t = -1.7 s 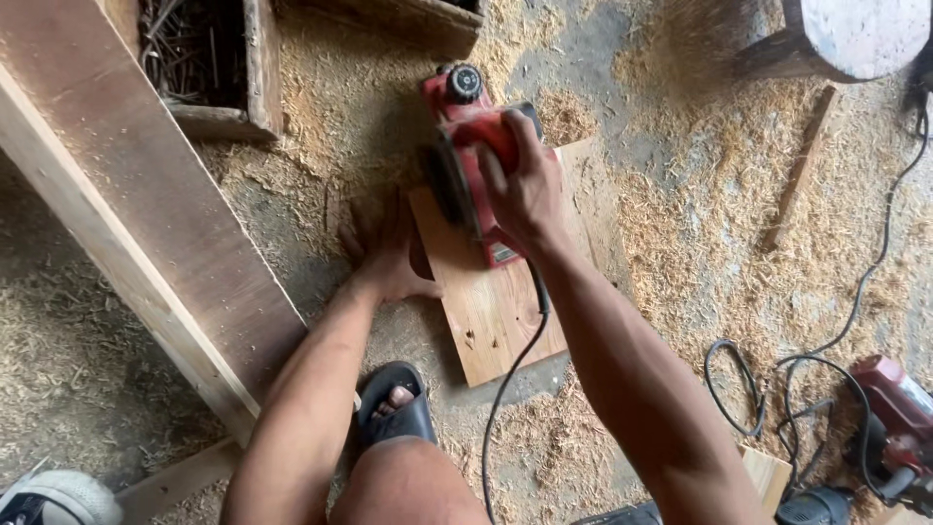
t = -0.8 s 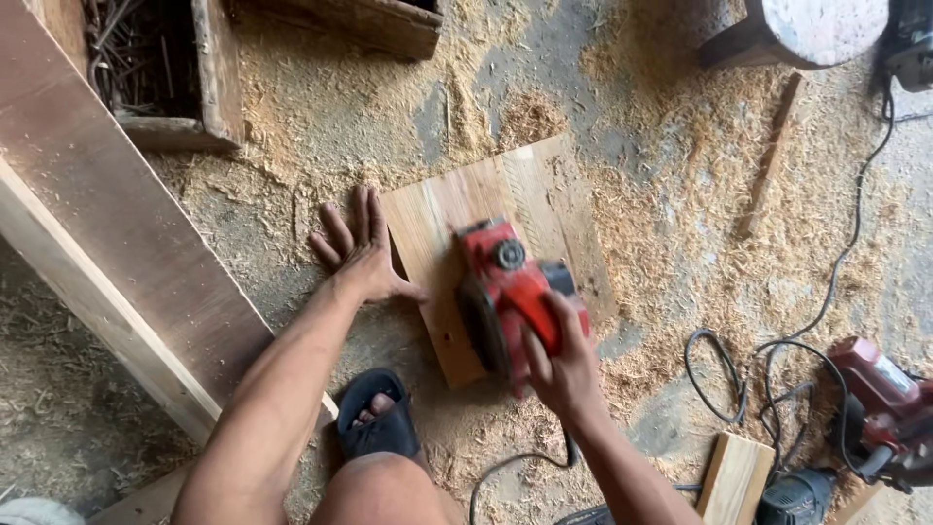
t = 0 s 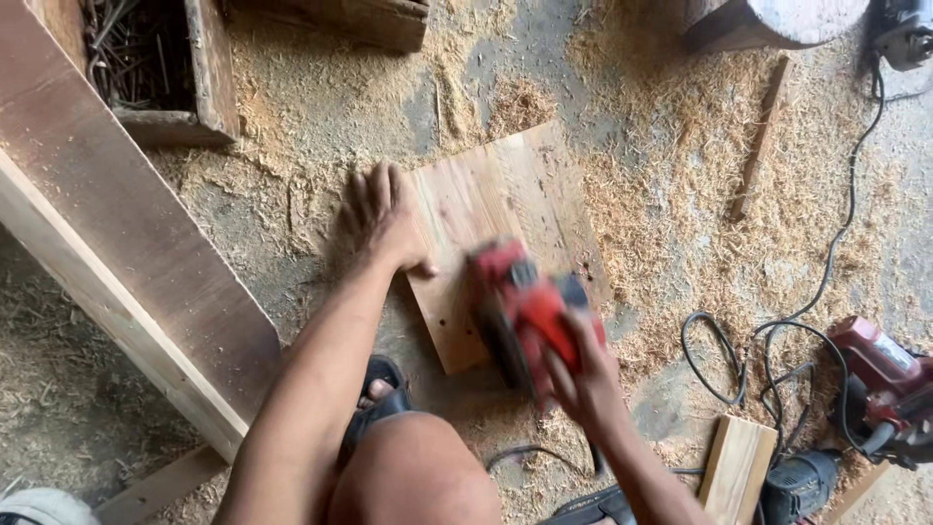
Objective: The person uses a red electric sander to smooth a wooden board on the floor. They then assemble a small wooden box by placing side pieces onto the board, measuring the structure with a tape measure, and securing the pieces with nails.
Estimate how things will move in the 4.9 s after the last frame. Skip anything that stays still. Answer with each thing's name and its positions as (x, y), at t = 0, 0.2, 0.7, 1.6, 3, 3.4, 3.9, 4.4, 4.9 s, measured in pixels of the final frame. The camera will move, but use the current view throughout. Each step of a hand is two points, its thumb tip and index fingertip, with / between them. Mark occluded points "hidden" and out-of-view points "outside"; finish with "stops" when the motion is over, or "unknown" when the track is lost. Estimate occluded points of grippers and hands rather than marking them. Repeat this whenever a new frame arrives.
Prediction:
red electric planer (sander): (532, 321) (553, 386) (507, 222) (557, 358) (541, 244) (532, 220) (559, 311) (512, 119) (598, 365)
left hand: (431, 282)/(394, 174) (448, 280)/(395, 176) (420, 278)/(402, 180) (446, 283)/(398, 173) (434, 285)/(403, 171) (428, 271)/(399, 175) (437, 286)/(400, 175) (435, 277)/(394, 166) (453, 274)/(400, 167)
right hand: (543, 360)/(558, 319) (567, 438)/(584, 400) (515, 235)/(536, 202) (574, 404)/(591, 367) (549, 260)/(574, 230) (535, 231)/(557, 197) (567, 352)/(591, 315) (520, 106)/(541, 81) (617, 414)/(640, 383)

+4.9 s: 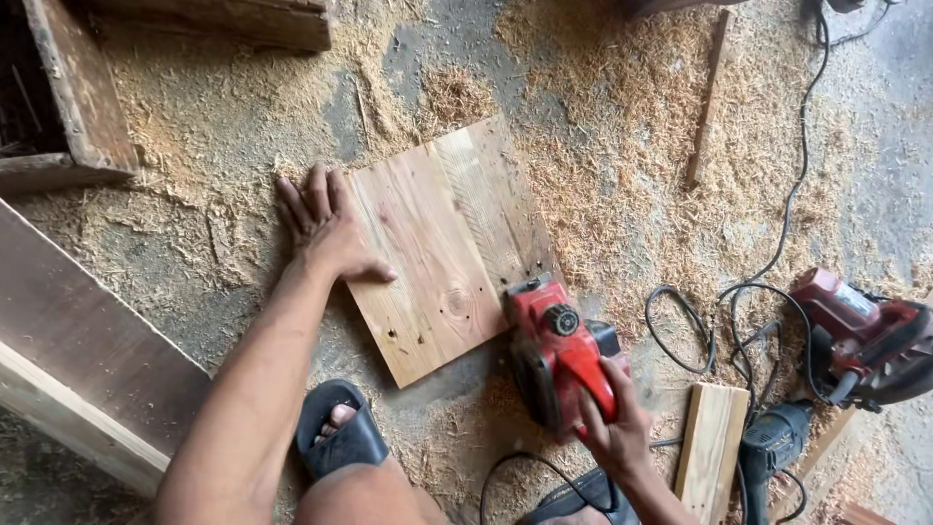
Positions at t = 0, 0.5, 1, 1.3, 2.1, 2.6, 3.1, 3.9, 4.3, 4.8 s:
red electric planer (sander): (564, 357) (490, 135) (555, 295) (568, 324) (535, 183) (555, 240) (497, 254) (437, 127) (476, 307) (630, 462)
square wooden board: (449, 248) (442, 252) (443, 253) (447, 250) (451, 255) (448, 250) (441, 257) (433, 262) (451, 258) (514, 344)
left hand: (404, 283)/(332, 177) (403, 296)/(338, 181) (396, 290)/(335, 177) (401, 284)/(332, 174) (402, 285)/(335, 177) (396, 291)/(339, 178) (396, 284)/(333, 175) (390, 296)/(339, 176) (390, 293)/(330, 202) (489, 316)/(457, 232)
right hand: (586, 405)/(606, 370) (502, 124)/(524, 94) (572, 323)/(591, 285) (594, 368)/(613, 332) (548, 179)/(566, 152) (584, 256)/(606, 226) (520, 278)/(533, 239) (446, 104)/(472, 86) (471, 339)/(485, 353) (646, 455)/(651, 473)

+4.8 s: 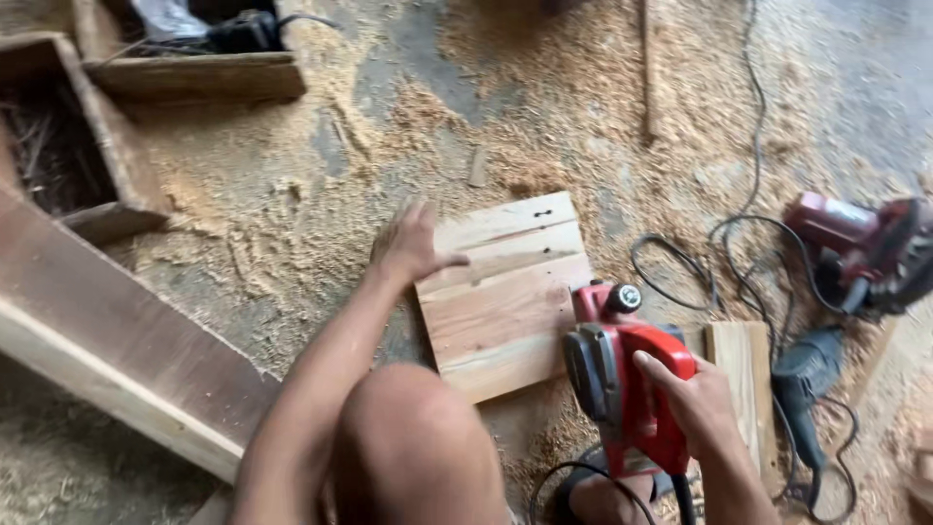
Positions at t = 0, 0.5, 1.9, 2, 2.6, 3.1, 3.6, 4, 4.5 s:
red electric planer (sander): (630, 379) (663, 381) (441, 160) (424, 118) (535, 320) (455, 134) (512, 237) (526, 269) (463, 99)
square wooden board: (503, 296) (498, 344) (408, 243) (407, 236) (408, 229) (409, 243) (403, 242) (401, 238) (412, 242)
left hand: (473, 273)/(434, 209) (452, 345)/(418, 336) (425, 316)/(381, 225) (426, 313)/(380, 220) (439, 309)/(388, 212) (436, 317)/(394, 220) (432, 298)/(395, 216) (442, 316)/(393, 218) (436, 310)/(393, 222)
right hand: (641, 367)/(653, 386) (671, 367)/(684, 375) (440, 163)/(454, 168) (420, 104)/(443, 104) (546, 355)/(563, 351) (450, 120)/(476, 125) (505, 246)/(530, 244) (540, 293)/(560, 291) (456, 67)/(480, 77)

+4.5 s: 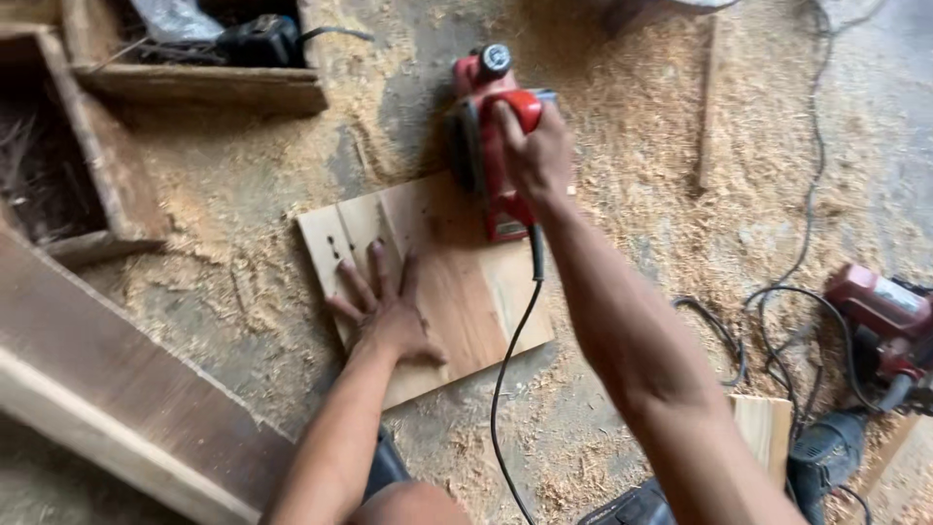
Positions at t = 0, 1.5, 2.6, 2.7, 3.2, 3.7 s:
red electric planer (sander): (503, 143) (410, 195) (367, 189) (381, 257) (405, 361) (351, 208)
left hand: (445, 366)/(409, 263) (389, 382)/(313, 292) (356, 381)/(310, 291) (363, 382)/(317, 294) (357, 381)/(321, 296) (354, 366)/(327, 289)
right hand: (500, 110)/(525, 119) (393, 172)/(426, 175) (344, 175)/(380, 178) (373, 265)/(404, 260) (403, 391)/(428, 390) (335, 187)/(381, 210)

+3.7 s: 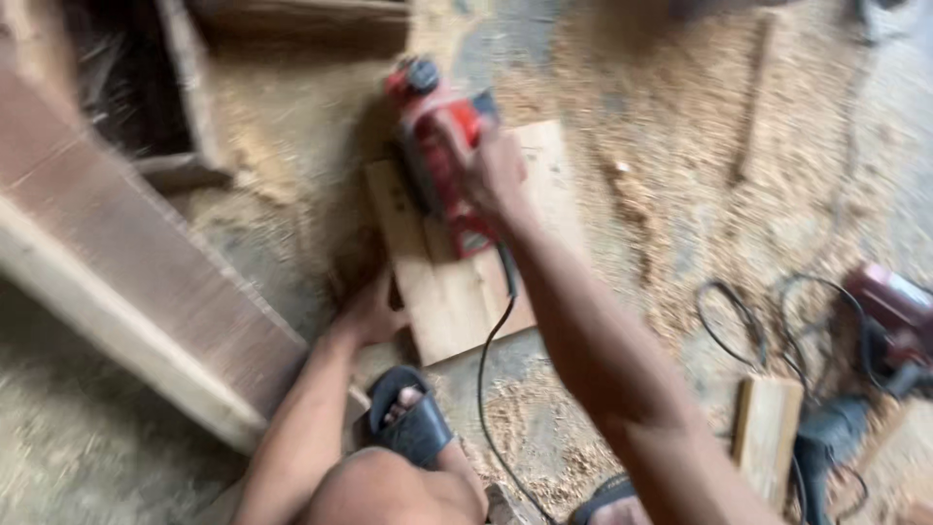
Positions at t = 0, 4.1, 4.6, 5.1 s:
red electric planer (sander): (445, 153) (777, 237) hidden hidden
square wooden board: (481, 242) (505, 234) stops
right hand: (440, 128)/(468, 160) (701, 349)/(685, 321) (517, 350)/(478, 316) (363, 403)/(314, 394)

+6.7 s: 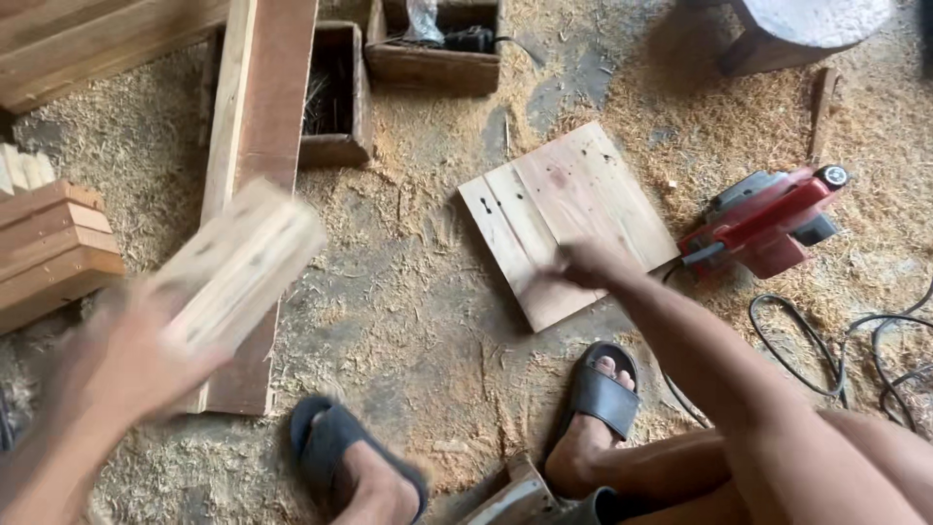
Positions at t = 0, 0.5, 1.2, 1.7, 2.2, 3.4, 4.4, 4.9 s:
square wooden board: (566, 223) (568, 214) (512, 216) stops
short pale wooden side piece: (248, 284) (429, 259) (396, 260) (516, 275) (516, 288) (504, 298) stops
short wooden side piece with dark stain: (216, 255) (413, 241) (367, 234) (367, 234) (367, 234) (415, 153) (486, 218) (496, 222)
left hand: (272, 339)/(212, 279) (408, 314)/(378, 274) (355, 307)/(345, 275) (450, 289)/(452, 234) (439, 315)/(424, 280) (390, 189)/(395, 168) (437, 267)/(425, 257) (439, 263)/(428, 254)
right hand: (551, 284)/(567, 273) (599, 259)/(657, 225) (550, 302)/(555, 236) (579, 312)/(590, 290) (567, 310)/(582, 290) (603, 264)/(609, 230) (544, 238)/(555, 222) (548, 242)/(561, 220)

